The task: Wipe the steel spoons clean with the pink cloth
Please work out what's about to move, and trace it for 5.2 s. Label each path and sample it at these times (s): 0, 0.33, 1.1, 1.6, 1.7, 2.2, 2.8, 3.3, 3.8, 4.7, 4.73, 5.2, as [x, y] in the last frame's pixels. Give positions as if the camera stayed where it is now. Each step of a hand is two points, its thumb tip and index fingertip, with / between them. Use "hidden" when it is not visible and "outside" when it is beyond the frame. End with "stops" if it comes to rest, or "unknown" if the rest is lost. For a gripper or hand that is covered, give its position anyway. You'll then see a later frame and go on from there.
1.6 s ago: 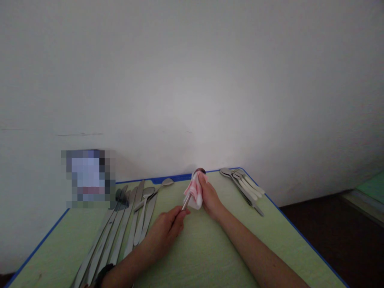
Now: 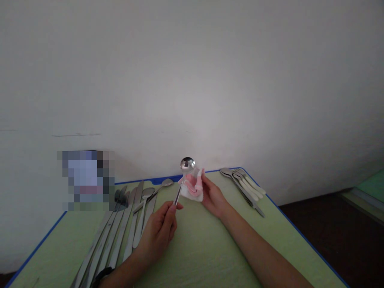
long round-bowled steel spoon: [179, 192] [184, 197] [184, 195] [182, 195] [184, 196] [189, 205] [192, 206] [191, 208] stops
pink and white cloth: [193, 186] [197, 189] [192, 186] [194, 185] [193, 188] [194, 188] [200, 186] [199, 188] [202, 185] [201, 186] [201, 186] [197, 189]
left hand: [178, 205]/[182, 206] [182, 208]/[185, 211] [181, 209]/[185, 210] [181, 208]/[185, 210] [181, 209]/[186, 212] [187, 219]/[190, 221] [189, 222]/[192, 222] [188, 220]/[192, 222] [188, 222]/[194, 221] [190, 227]/[192, 233] [190, 226]/[192, 233] [189, 224]/[194, 222]
right hand: [201, 173]/[195, 172] [201, 173]/[190, 177] [201, 174]/[194, 174] [203, 175]/[195, 174] [204, 173]/[193, 174] [196, 180]/[193, 184] [200, 175]/[197, 180] [196, 182]/[195, 180] [198, 176]/[196, 184] [199, 176]/[195, 181] [199, 176]/[195, 182] [196, 177]/[191, 181]

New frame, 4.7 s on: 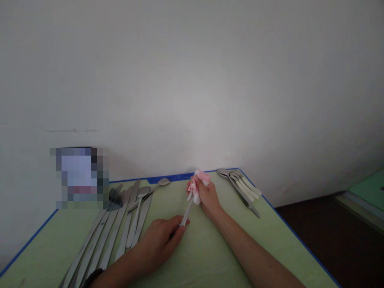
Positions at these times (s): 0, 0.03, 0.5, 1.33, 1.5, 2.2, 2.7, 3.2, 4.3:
pink and white cloth: [197, 186] [197, 186] [193, 188] [192, 191] [191, 191] [190, 192] [192, 191] [190, 191] [196, 186]
left hand: [185, 226]/[187, 232] [185, 225]/[187, 232] [184, 223]/[189, 221] [186, 225]/[189, 222] [186, 226]/[190, 223] [186, 231]/[187, 235] [186, 230]/[188, 231] [186, 232]/[187, 237] [184, 231]/[194, 225]
right hand: [195, 176]/[191, 180] [196, 175]/[191, 181] [193, 176]/[188, 180] [188, 181]/[185, 182] [187, 181]/[184, 182] [186, 183]/[183, 184] [189, 179]/[184, 183] [188, 180]/[184, 184] [196, 174]/[190, 178]

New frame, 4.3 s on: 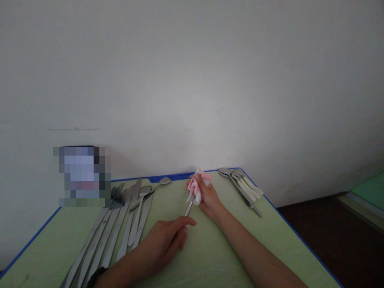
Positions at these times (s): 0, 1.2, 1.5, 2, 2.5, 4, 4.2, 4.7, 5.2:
long round-bowled steel spoon: [189, 207] [191, 208] [187, 206] [187, 202] [189, 195] [196, 190] [193, 192] [188, 198] [181, 185]
pink and white cloth: [197, 186] [200, 188] [193, 193] [193, 191] [192, 193] [200, 185] [199, 185] [195, 189] [184, 201]
left hand: [186, 230]/[196, 225] [187, 231]/[194, 231] [187, 228]/[192, 231] [186, 234]/[192, 234] [186, 234]/[198, 219] [185, 229]/[195, 214] [186, 225]/[190, 221] [182, 214]/[182, 225] [178, 207]/[178, 218]
right hand: [197, 173]/[191, 177] [198, 174]/[193, 180] [192, 182]/[186, 189] [191, 179]/[185, 186] [190, 181]/[185, 186] [202, 171]/[198, 176] [202, 171]/[196, 176] [195, 175]/[189, 178] [176, 195]/[172, 201]

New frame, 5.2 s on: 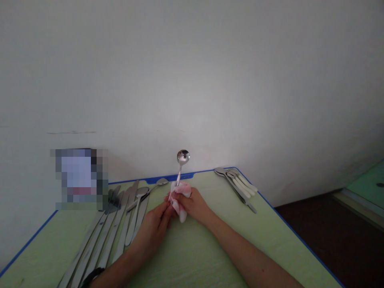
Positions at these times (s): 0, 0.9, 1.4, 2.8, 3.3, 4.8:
long round-bowled steel spoon: [177, 184] [187, 202] [187, 200] [183, 201] [184, 206] [185, 200]
pink and white cloth: [180, 198] [194, 186] [194, 182] [186, 184] [190, 187] [194, 183]
left hand: [174, 204]/[175, 216] [183, 224]/[174, 236] [182, 221]/[180, 232] [178, 219]/[177, 228] [180, 224]/[178, 234] [179, 216]/[175, 232]
right hand: [173, 193]/[169, 199] [197, 171]/[191, 174] [204, 168]/[197, 172] [197, 176]/[193, 173] [190, 175]/[188, 180] [196, 171]/[190, 178]

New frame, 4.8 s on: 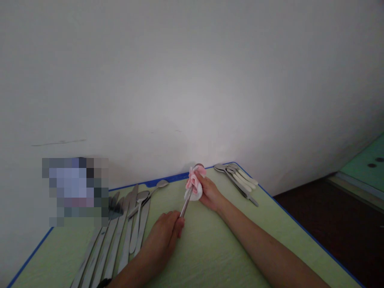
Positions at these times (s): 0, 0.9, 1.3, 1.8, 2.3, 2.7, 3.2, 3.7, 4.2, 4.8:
pink and white cloth: [194, 183] [190, 189] stops
right hand: [196, 170]/[191, 178] [189, 178]/[185, 186] [188, 178]/[186, 186] [188, 178]/[187, 187] [187, 179]/[186, 189] stops

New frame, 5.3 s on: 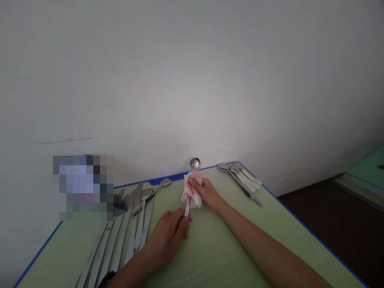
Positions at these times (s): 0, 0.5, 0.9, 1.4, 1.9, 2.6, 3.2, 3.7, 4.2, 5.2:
long round-bowled steel spoon: [188, 201] [188, 200] [186, 198] [184, 193] [183, 194] [184, 192] [183, 192] [186, 193] [189, 200] [187, 195]
pink and white cloth: [193, 190] [194, 192] [191, 190] [190, 197] [189, 198] [189, 200] [188, 200] [191, 197] [198, 184] [196, 184]
left hand: [188, 216]/[187, 231] [187, 215]/[187, 230] [184, 211]/[182, 226] [184, 211]/[183, 227] [187, 212]/[183, 227] [185, 209]/[181, 224] [184, 208]/[183, 226] [186, 210]/[180, 228] [187, 213]/[187, 226] [182, 206]/[179, 225]
right hand: [190, 179]/[192, 189] [193, 180]/[191, 187] [188, 189]/[188, 189] [185, 200]/[185, 197] [184, 203]/[183, 198] [185, 205]/[183, 198] [184, 202]/[184, 201] [186, 195]/[187, 196] [199, 174]/[197, 176] [200, 175]/[195, 176]

